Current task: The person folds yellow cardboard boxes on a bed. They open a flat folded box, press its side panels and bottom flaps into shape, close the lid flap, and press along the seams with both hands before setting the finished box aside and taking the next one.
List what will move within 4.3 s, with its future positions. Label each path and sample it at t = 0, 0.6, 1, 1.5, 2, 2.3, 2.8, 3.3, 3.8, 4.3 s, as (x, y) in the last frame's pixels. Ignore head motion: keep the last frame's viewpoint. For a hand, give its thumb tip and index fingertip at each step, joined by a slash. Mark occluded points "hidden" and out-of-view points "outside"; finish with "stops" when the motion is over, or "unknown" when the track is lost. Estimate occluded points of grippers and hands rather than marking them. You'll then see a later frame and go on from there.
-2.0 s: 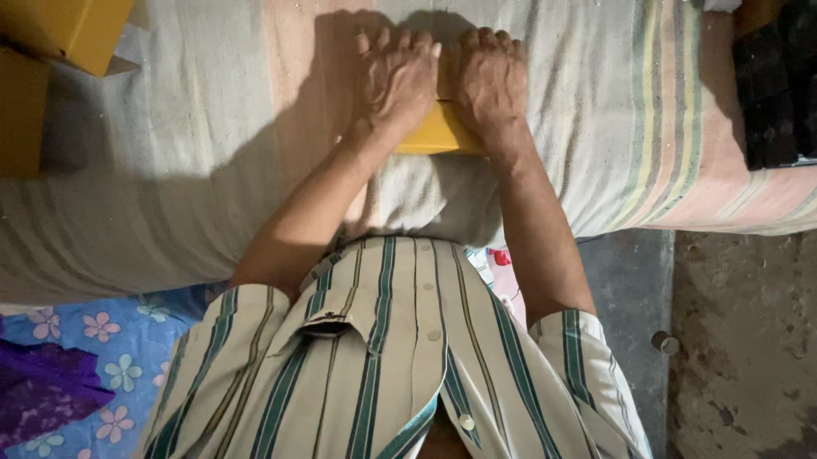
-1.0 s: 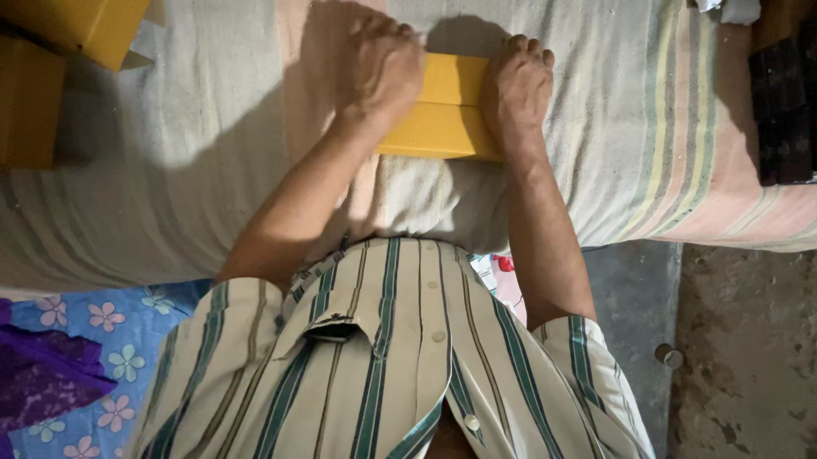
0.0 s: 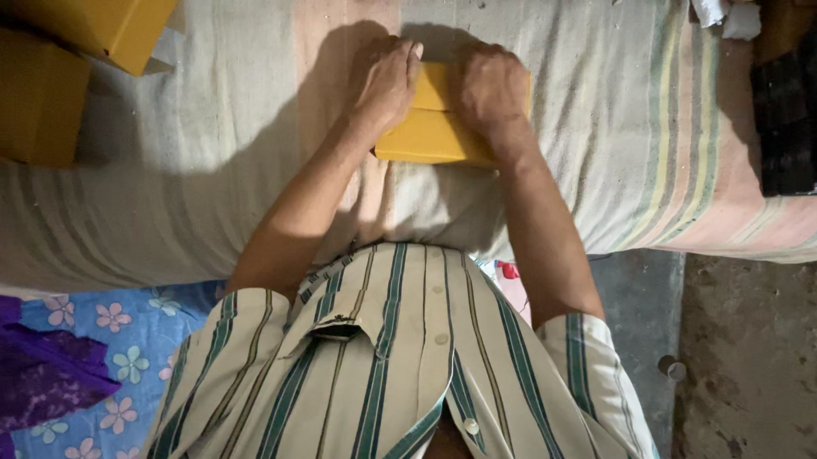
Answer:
left hand: (423, 35)/(423, 37) (411, 30)/(408, 29) (443, 49)/(441, 42) (470, 64)/(468, 56) (429, 91)/(427, 49) (425, 183)/(424, 96) (423, 163)/(417, 92) (420, 157)/(409, 91) (429, 167)/(416, 94) (439, 140)/(412, 82)
right hand: (456, 62)/(466, 64) (457, 62)/(463, 64) (451, 51)/(467, 40) (499, 54)/(508, 41) (467, 89)/(494, 53) (411, 172)/(444, 90) (439, 169)/(488, 91) (467, 155)/(507, 97) (452, 152)/(491, 91) (453, 127)/(491, 76)

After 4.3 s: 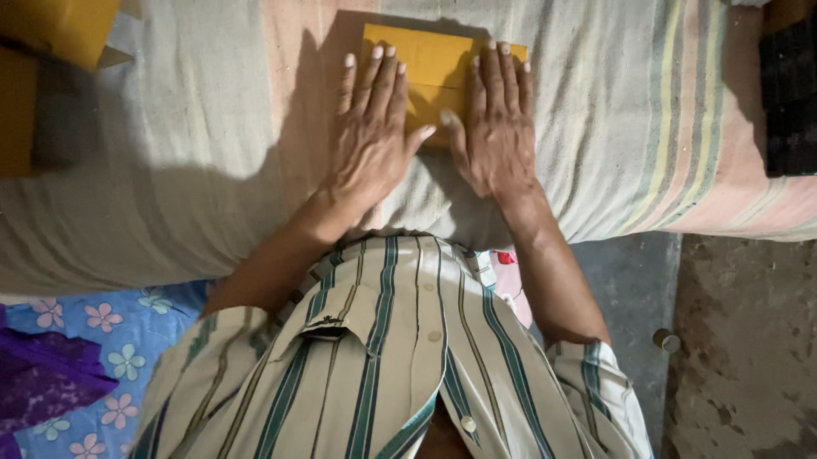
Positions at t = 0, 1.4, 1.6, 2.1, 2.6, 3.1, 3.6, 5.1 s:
left hand: (428, 124)/(397, 62) (432, 14)/(423, 22) (428, 16)/(412, 14) (403, 146)/(420, 72) (410, 119)/(379, 51) (412, 28)/(391, 17) (401, 21)/(375, 9) (421, 33)/outside
right hand: (442, 111)/(481, 54) (447, 28)/(454, 21) (470, 28)/(484, 26) (408, 149)/(442, 63) (453, 129)/(505, 58) (493, 50)/(531, 13) (496, 45)/(533, 7) (467, 47)/(505, 5)

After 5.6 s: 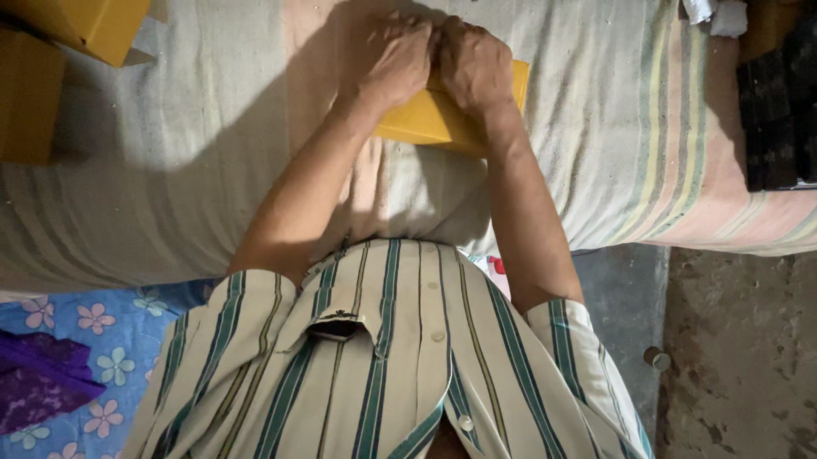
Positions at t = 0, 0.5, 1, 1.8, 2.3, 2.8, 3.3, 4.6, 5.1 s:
left hand: (437, 33)/(440, 15) (443, 34)/(434, 30) (405, 0)/outside (440, 37)/(440, 31) (433, 111)/(429, 52) (387, 151)/(385, 64) (405, 148)/(406, 71) (428, 114)/(397, 56) (408, 38)/outside
right hand: (443, 41)/(448, 36) (474, 43)/(476, 34) (447, 51)/(456, 21) (461, 41)/(464, 36) (436, 106)/(475, 48) (448, 154)/(493, 76) (431, 142)/(466, 75) (459, 121)/(504, 74) (497, 61)/(531, 29)

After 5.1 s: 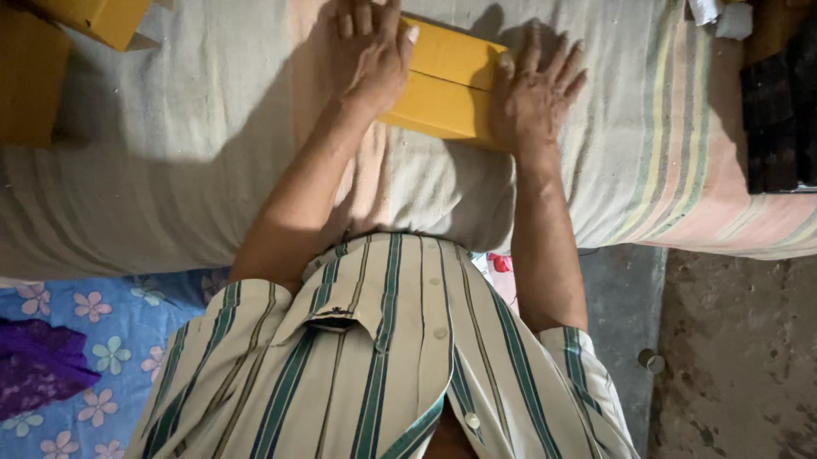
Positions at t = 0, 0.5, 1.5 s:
left hand: (413, 32)/outside (419, 14)/outside (446, 36)/outside
right hand: (501, 57)/(536, 26) (481, 37)/(522, 2) (471, 47)/(509, 8)

